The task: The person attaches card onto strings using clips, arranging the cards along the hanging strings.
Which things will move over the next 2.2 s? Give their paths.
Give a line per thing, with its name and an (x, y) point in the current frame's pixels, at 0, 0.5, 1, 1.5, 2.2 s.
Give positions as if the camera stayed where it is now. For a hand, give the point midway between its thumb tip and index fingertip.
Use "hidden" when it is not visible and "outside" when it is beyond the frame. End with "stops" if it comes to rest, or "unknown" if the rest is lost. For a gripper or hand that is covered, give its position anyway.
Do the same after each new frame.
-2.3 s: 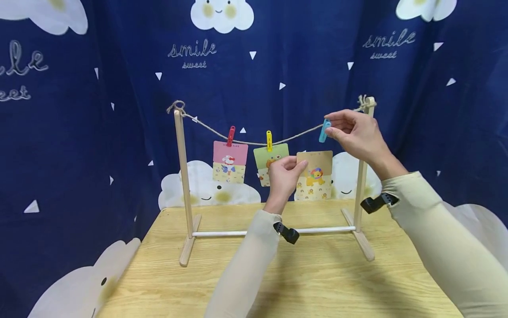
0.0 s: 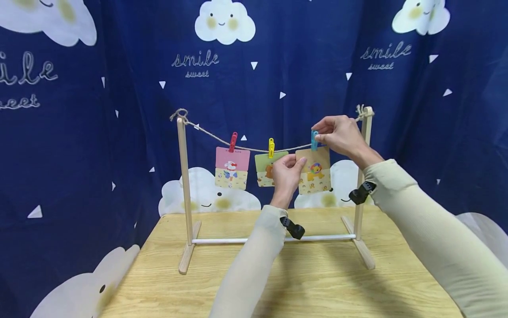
left hand: (307, 157) (307, 156) (306, 156) (300, 157) (278, 166)

